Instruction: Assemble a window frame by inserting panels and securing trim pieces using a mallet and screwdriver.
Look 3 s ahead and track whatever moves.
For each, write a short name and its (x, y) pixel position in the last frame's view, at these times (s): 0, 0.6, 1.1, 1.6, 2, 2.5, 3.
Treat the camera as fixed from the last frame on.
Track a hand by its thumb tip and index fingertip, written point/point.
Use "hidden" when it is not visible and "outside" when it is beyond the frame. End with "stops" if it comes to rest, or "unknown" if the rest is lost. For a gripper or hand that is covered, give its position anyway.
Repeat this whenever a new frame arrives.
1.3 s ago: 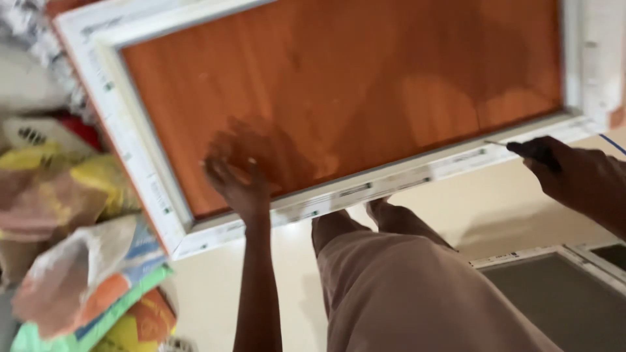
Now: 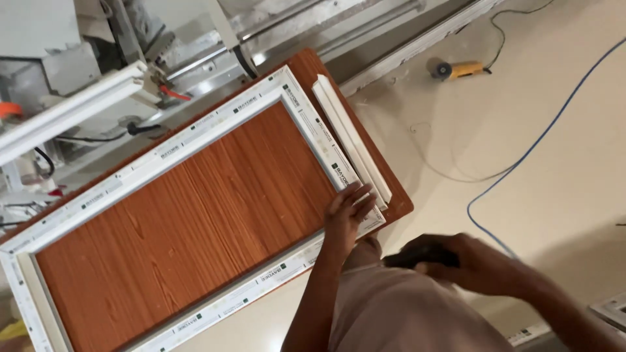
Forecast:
black-handled screwdriver: (403, 259) (394, 16) outside (224, 33) (226, 39) (238, 62) (236, 44)
left hand: (351, 197)/(358, 184) (313, 135)/(291, 137) (341, 150)/(288, 158) (333, 129)/(281, 143) (332, 123)/(280, 139) (327, 116)/(277, 134) (334, 131)/(283, 147)
right hand: (421, 263)/(402, 249) (418, 27)/(409, 12) outside (244, 33)/(237, 24) (243, 43)/(240, 37) (250, 49)/(252, 45) outside

